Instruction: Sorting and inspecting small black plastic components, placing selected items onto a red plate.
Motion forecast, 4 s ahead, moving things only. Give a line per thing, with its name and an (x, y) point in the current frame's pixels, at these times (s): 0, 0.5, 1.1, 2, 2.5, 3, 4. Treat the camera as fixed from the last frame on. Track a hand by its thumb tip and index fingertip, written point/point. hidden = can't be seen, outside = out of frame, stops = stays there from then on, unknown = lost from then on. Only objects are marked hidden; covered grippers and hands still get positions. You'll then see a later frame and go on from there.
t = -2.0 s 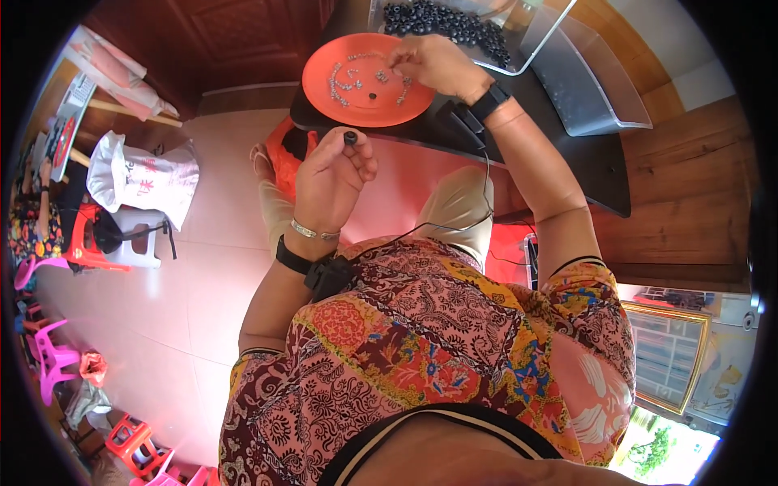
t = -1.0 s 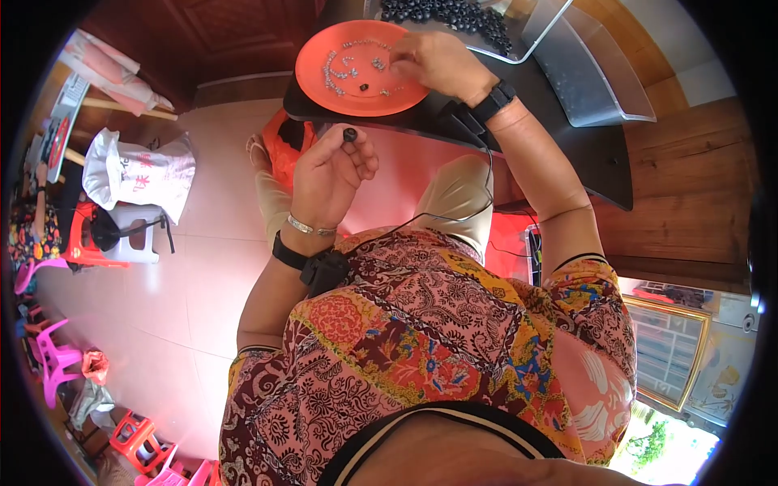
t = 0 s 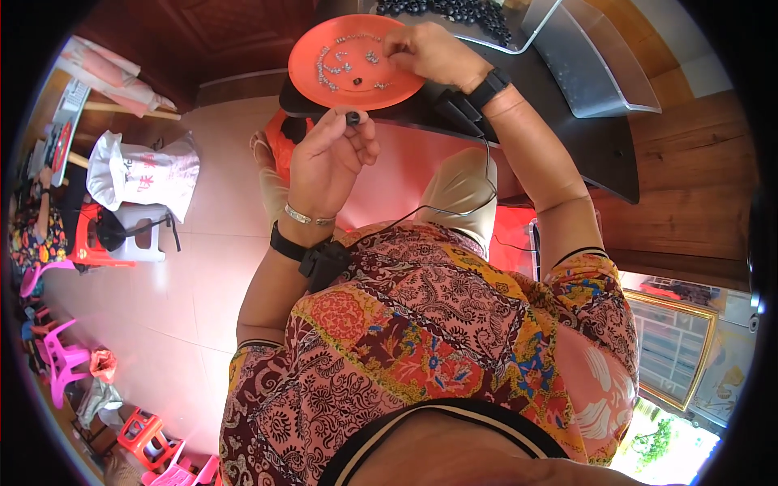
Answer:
black plastic socket piece: (353, 118) (351, 123) (358, 100) (376, 123) (370, 122) (342, 120) (371, 113)
small black plastic cap: (357, 80) (357, 80) (357, 80) (357, 80) (357, 80) (363, 90) (374, 108)
tiny silver metal insert: hidden (378, 84) (364, 70) (368, 103) (370, 122) (341, 118) hidden
left hand: (337, 119)/(359, 119) (337, 123)/(360, 124) (342, 101)/(367, 100) (360, 119)/(383, 118) (354, 122)/(376, 120) (326, 120)/(349, 123) (355, 110)/(377, 112)
right hand: (397, 60)/(393, 53) (389, 84)/(385, 76) (374, 72)/(362, 68) (385, 133)/(377, 120) (380, 106)/(373, 97) (365, 76)/(356, 68) (380, 125)/(378, 101)

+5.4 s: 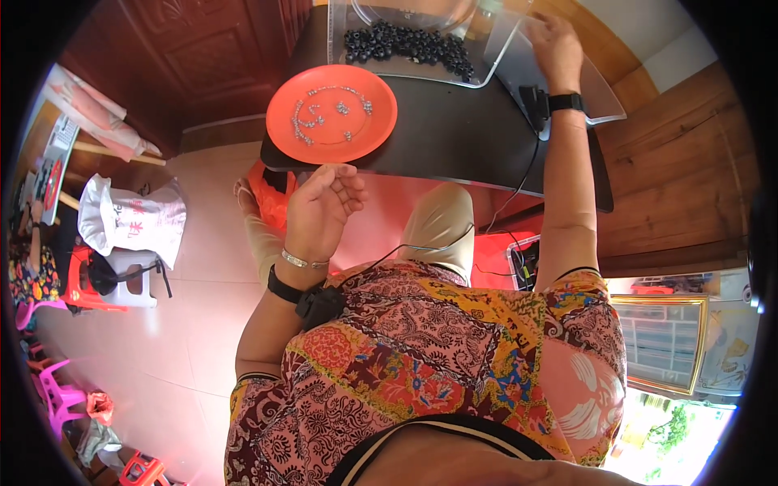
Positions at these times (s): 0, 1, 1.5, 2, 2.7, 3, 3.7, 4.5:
black plastic socket piece: hidden (421, 49) (364, 162) (354, 164) (350, 174) (335, 171) (327, 173) (341, 157)
left hand: (329, 170)/(350, 171) (327, 173)/(349, 177) (348, 158)/(373, 156) (335, 164)/(361, 159) (337, 174)/(357, 167) (323, 175)/(343, 169) (314, 175)/(334, 173) (328, 158)/(350, 157)
right hand: (533, 20)/(541, 14) (423, 62)/(421, 43) (377, 170)/(355, 140) (364, 178)/(357, 156) (362, 179)/(353, 166) (352, 146)/(342, 135) (326, 100)/(324, 94) (351, 147)/(341, 142)

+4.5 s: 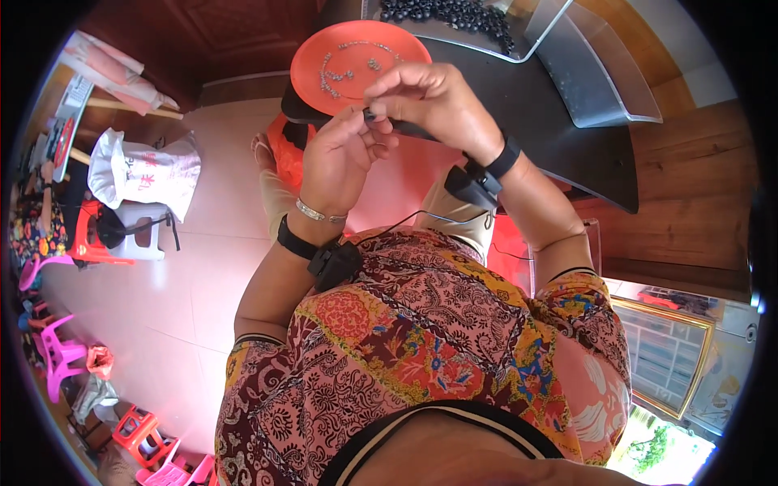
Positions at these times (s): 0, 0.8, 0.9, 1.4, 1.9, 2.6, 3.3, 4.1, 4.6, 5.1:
black plastic socket piece: (368, 114) (336, 107) (300, 112) (262, 138) (240, 126) (238, 113) (240, 111) (231, 118) (249, 92) (380, 52)
small black plastic cap: hidden hidden hidden hidden hidden hidden hidden hidden outside (457, 35)
left hand: (353, 114)/(377, 115) (320, 107)/(344, 106) (290, 113)/(310, 113) (252, 139)/(266, 141) (235, 128)/(246, 126) (232, 113)/(244, 113) (232, 112)/(247, 111) (224, 119)/(234, 119) (239, 91)/(254, 94) (361, 46)/(384, 58)
right hand: (380, 104)/(370, 98) (384, 124)/(377, 101) (413, 103)/(409, 84) (457, 16)/(451, 2) (442, 16)/(420, 7) (466, 27)/(449, 13) (478, 37)/(460, 29) (445, 29)/(440, 26) outside (472, 34)/(451, 28)

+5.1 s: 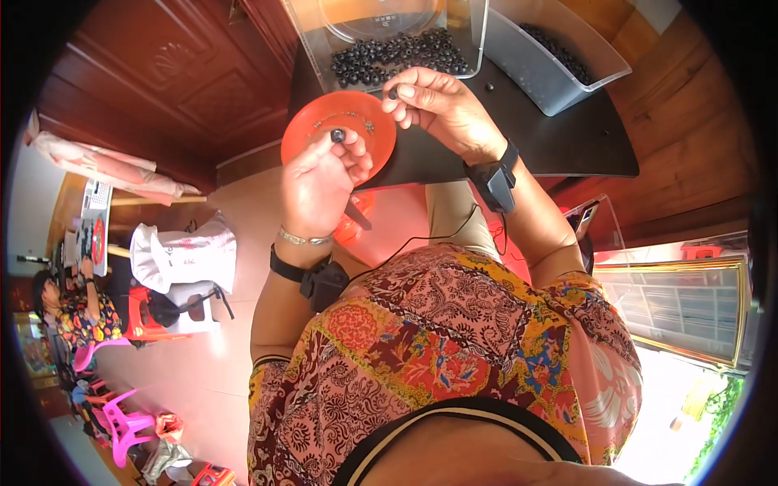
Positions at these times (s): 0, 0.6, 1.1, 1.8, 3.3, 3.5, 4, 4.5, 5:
black plastic socket piece: (338, 135) (347, 155) (358, 152) (361, 158) (374, 165) (377, 167) (382, 174) (383, 182) hidden
small black plastic cap: (393, 94) (368, 152) (366, 154) (363, 157) (375, 160) (378, 163) (384, 172) (386, 183) hidden
left hand: (322, 135)/(342, 139) (332, 155)/(356, 158) (341, 154)/(365, 153) (347, 156)/(370, 152) (359, 162)/(377, 156) (360, 163)/(380, 157) (366, 172)/(387, 172) (369, 173)/(388, 179) (343, 165)/(373, 165)
right hand: (404, 88)/(386, 89) (376, 153)/(368, 151) (378, 141)/(372, 129) (369, 159)/(359, 150) (380, 176)/(377, 152) (381, 177)/(380, 152) (383, 186)/(382, 162) (387, 186)/(387, 173) (528, 16)/(533, 6)

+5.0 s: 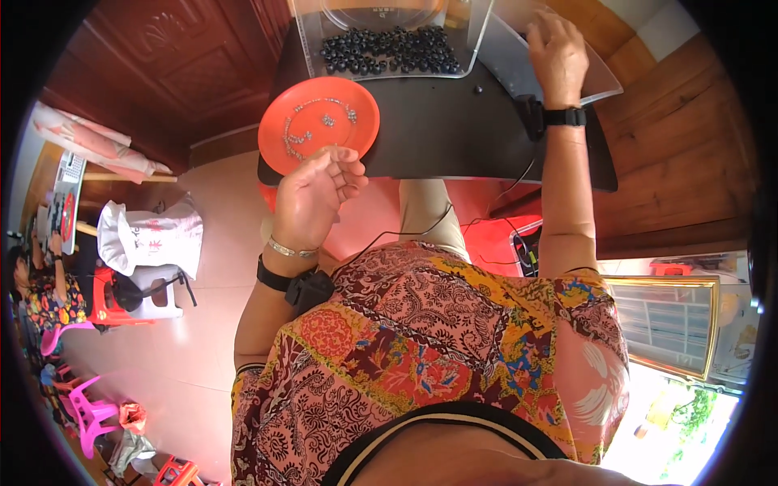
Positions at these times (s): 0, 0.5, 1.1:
left hand: (320, 151)/(351, 154) (305, 162)/(330, 163) (318, 145)/(347, 147)
right hand: (528, 24)/(534, 14) (387, 63)/(381, 56) (349, 140)/(335, 138)

